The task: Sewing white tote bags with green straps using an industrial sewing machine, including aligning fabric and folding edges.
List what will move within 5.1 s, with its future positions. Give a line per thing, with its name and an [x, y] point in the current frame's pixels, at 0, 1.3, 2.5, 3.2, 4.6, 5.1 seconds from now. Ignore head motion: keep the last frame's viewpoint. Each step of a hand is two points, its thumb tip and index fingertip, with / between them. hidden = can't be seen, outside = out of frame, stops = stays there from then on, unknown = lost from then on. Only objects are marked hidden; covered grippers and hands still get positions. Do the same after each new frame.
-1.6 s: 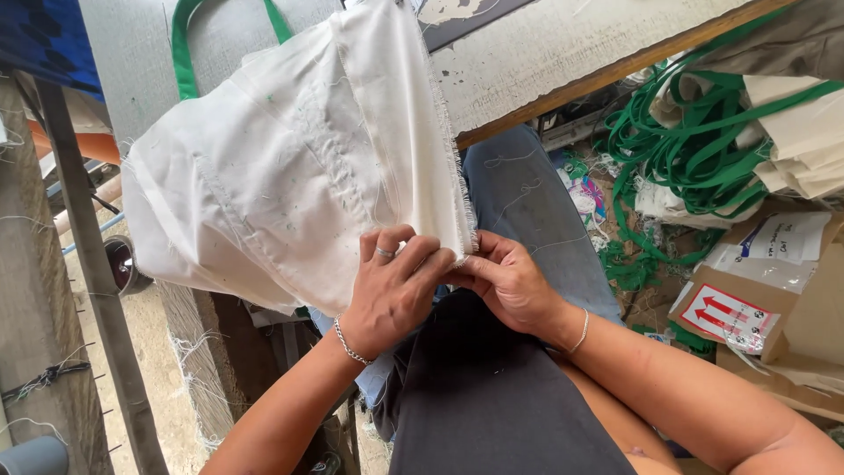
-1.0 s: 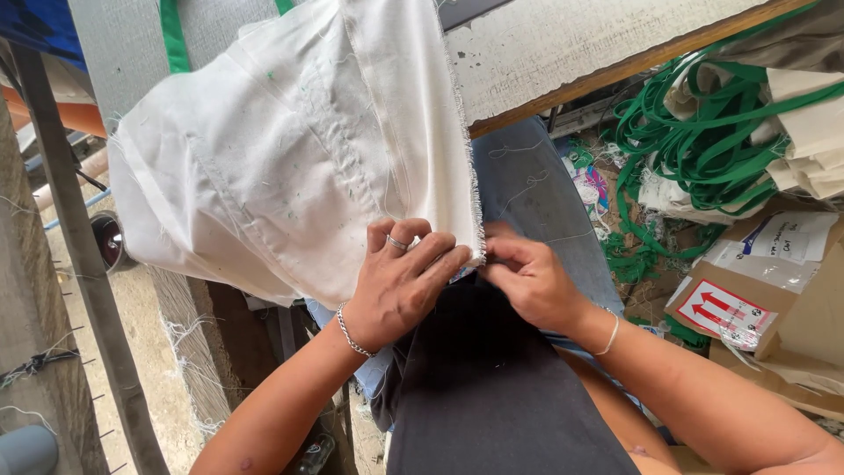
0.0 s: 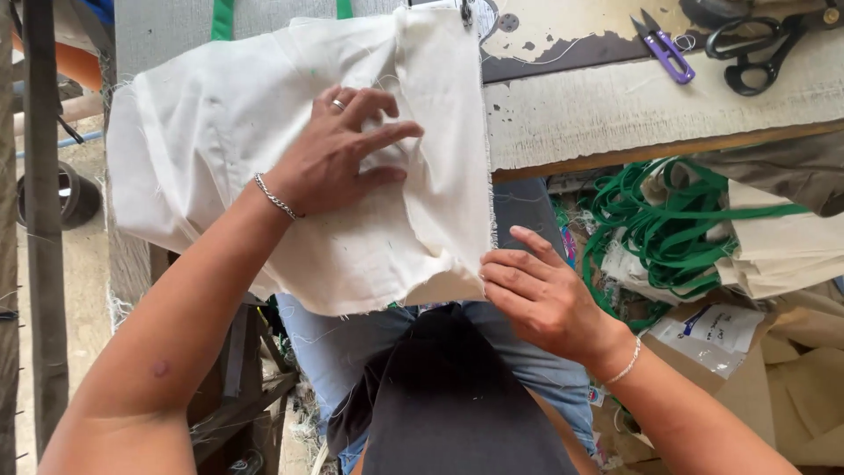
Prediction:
white tote bag with green straps: [306, 161] [299, 71] outside outside outside outside
left hand: [406, 179]/[423, 143] [401, 58]/[409, 57] [459, 87]/[440, 90] [465, 99]/[457, 104] [461, 21]/[448, 31] [460, 24]/[449, 30]
right hand: [493, 290]/[486, 292] [491, 151]/[487, 156] [484, 112]/[477, 90] [483, 118]/[480, 101] outside/[658, 28] unknown

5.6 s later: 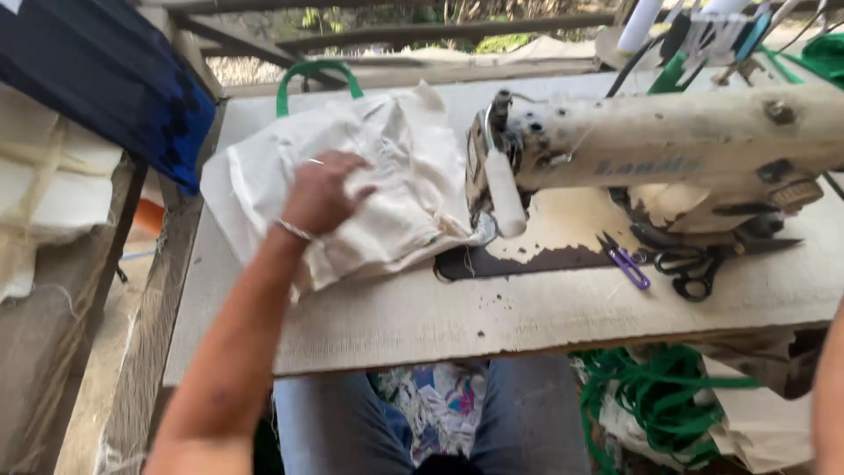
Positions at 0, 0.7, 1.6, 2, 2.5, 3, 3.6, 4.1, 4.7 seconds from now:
white tote bag with green straps: [346, 185] [368, 355] [315, 276] [350, 269] [336, 283] [354, 269] [370, 330] [369, 327] [376, 333]
left hand: [381, 201]/[366, 181] [321, 350]/[306, 356] [260, 185]/[268, 185] [377, 395]/[376, 337] [349, 343]/[357, 338] [337, 292]/[338, 280] [468, 455]/[466, 433] [462, 332]/[455, 280] [490, 324]/[482, 273]

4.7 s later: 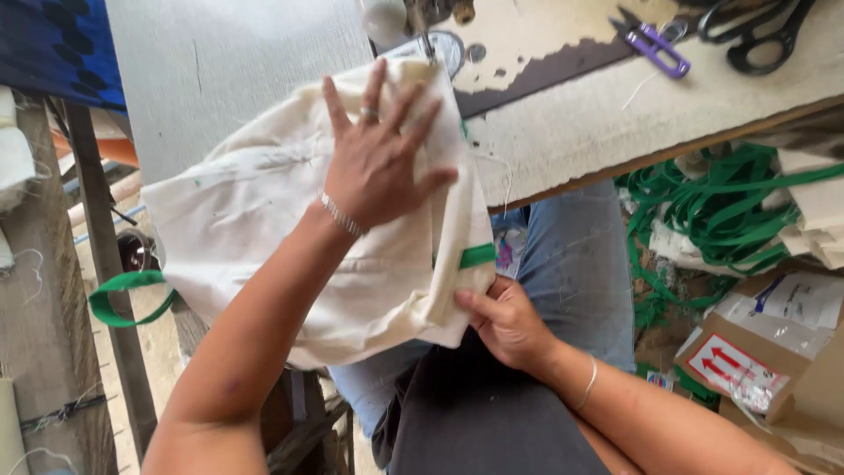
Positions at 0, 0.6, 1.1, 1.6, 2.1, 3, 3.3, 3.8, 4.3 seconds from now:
white tote bag with green straps: [330, 218] [319, 221] [346, 219] [346, 214] [339, 231] [315, 250] [320, 237] [320, 226] [316, 227]
left hand: [459, 175]/[441, 111] [425, 362]/[429, 337] [354, 231]/[343, 232] [453, 360]/[451, 349] [446, 366]/[448, 362] [453, 382]/[456, 359] [426, 224]/[431, 160] [430, 159]/[437, 110] [412, 140]/[422, 99]
right hand: [459, 291]/[453, 274] [475, 332]/[443, 293] [462, 314]/[471, 308] [448, 327]/[454, 323] [457, 320]/[460, 322] [463, 349]/[461, 345] [479, 356]/[479, 355] [476, 351]/[469, 348] [479, 344]/[474, 345]

